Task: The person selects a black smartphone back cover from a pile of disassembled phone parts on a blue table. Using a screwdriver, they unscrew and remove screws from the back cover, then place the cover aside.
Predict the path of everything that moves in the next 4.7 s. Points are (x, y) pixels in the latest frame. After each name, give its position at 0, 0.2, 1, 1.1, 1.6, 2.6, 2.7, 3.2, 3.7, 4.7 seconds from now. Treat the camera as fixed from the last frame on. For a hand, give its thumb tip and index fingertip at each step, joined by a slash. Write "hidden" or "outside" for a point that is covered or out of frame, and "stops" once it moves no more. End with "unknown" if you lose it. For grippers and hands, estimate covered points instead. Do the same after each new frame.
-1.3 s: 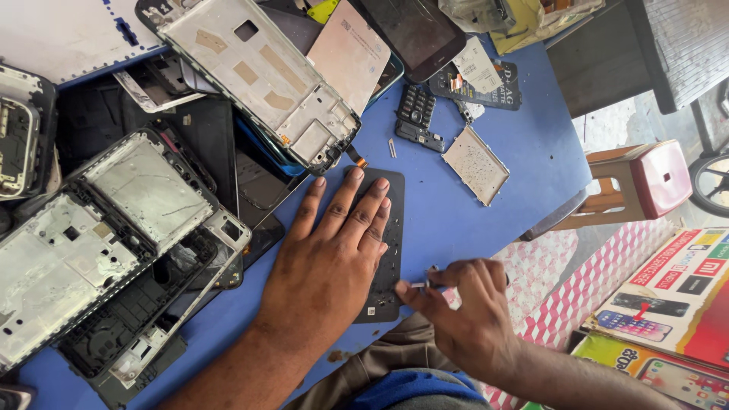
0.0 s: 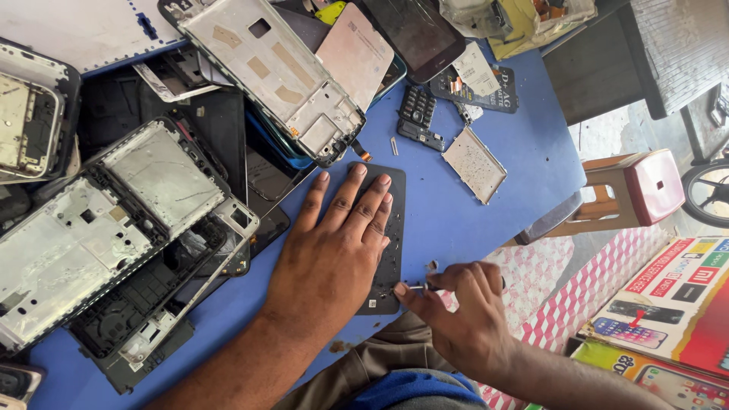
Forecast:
small screwdriver: (431, 287) (432, 278) (433, 285) (435, 276) (432, 285) (428, 291) (434, 268) (423, 287) (422, 282) (427, 262)

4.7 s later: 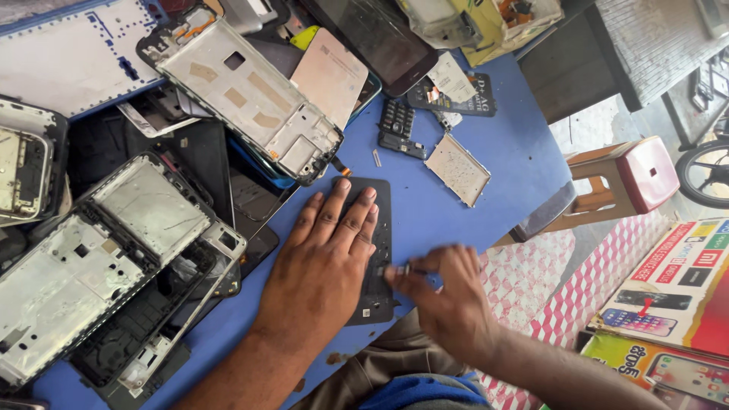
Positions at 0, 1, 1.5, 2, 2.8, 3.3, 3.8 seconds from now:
small screwdriver: (418, 269) (428, 253) (418, 280) (429, 232) (421, 235) (421, 243) (422, 247)
right hand: (421, 295)/(387, 280) (423, 276)/(393, 264) (415, 285)/(386, 274) (401, 265)/(388, 252) (412, 252)/(388, 237) (415, 248)/(391, 239) (416, 256)/(388, 250)

